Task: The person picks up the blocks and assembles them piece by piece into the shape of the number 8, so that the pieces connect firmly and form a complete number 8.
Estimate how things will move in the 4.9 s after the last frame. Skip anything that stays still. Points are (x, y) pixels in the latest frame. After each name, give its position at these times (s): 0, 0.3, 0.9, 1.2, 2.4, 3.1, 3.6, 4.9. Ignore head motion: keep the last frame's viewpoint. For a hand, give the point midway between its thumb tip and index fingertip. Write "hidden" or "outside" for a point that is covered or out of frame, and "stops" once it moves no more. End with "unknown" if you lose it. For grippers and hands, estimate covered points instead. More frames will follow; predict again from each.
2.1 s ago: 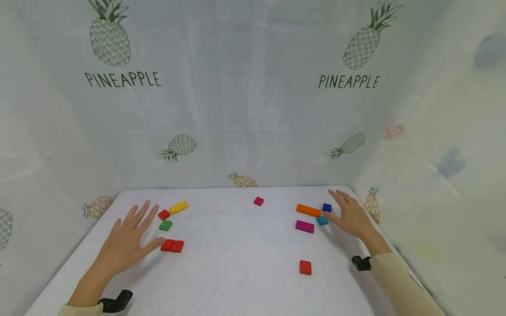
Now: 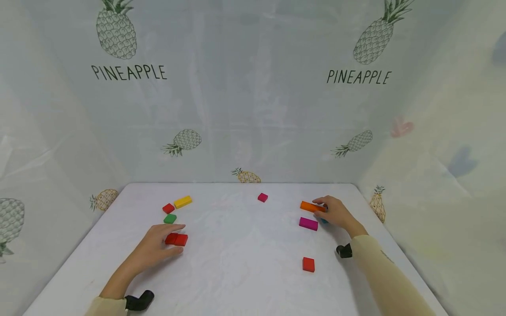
long orange block: (312, 207) (312, 207) (312, 208) (312, 208) (308, 207) (285, 207) (268, 212) (247, 228)
right hand: (317, 210) (317, 211) (317, 211) (317, 211) (313, 209) (289, 209) (271, 215) (249, 230)

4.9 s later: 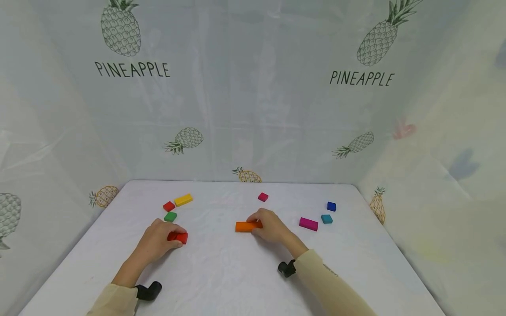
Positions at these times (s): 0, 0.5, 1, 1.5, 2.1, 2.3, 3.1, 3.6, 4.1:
small red block: (182, 238) (182, 237) (182, 237) (182, 238) (185, 236) (191, 232) (216, 221) (223, 220) (228, 219)
left hand: (181, 243) (181, 243) (182, 243) (181, 243) (185, 240) (191, 236) (218, 226) (227, 225) (231, 222)

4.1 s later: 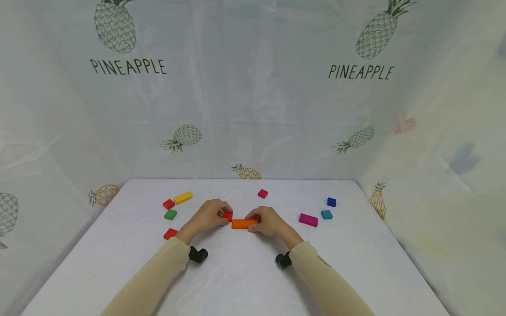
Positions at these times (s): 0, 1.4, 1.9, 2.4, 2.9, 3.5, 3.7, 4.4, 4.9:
small red block: (170, 234) (170, 234) (170, 234) (170, 234) (170, 234) (170, 234) (170, 234) (170, 236) (181, 236)
left hand: (231, 220) (231, 219) (222, 218) (199, 220) (180, 233) (172, 242) (171, 241) (170, 241) (182, 240)

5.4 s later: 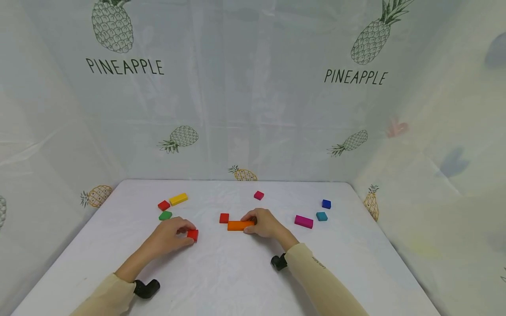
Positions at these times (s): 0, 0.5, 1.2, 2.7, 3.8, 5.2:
small red block: (193, 235) (209, 235) (221, 234) stops
left hand: (192, 239) (210, 239) (223, 239) stops
right hand: (243, 229) (242, 229) (242, 229) (242, 229) (244, 226) (260, 196)

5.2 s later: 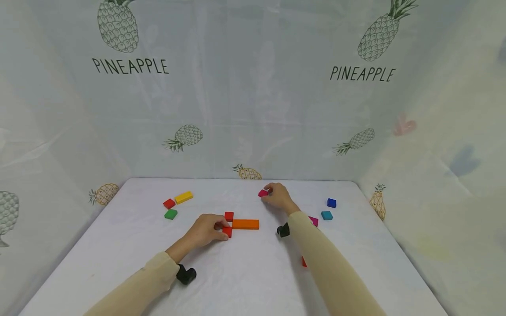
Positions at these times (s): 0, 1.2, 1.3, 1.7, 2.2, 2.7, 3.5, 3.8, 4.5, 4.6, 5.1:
small pink block: (263, 193) (264, 201) (264, 202) (265, 209) (265, 215) stops
right hand: (264, 195) (266, 203) (266, 205) (267, 211) (266, 218) (264, 220) (263, 220) (263, 220) (263, 219) (264, 219) (274, 221)

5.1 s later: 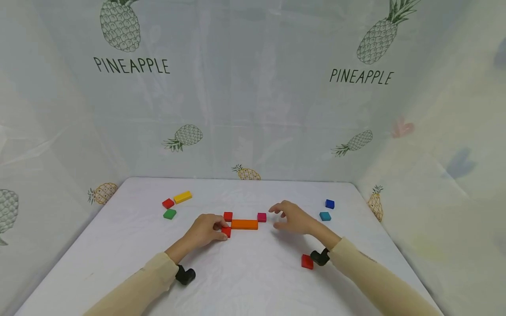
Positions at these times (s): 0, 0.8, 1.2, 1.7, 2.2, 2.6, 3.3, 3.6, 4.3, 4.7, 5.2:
small red block: (307, 262) (307, 262) (307, 262) (307, 261) (305, 261) (294, 254) (273, 241) (268, 237) (263, 233) stops
right hand: (273, 221) (296, 241) (305, 256) (307, 269) (306, 269) (295, 261) (274, 247) (268, 242) (263, 238) stops

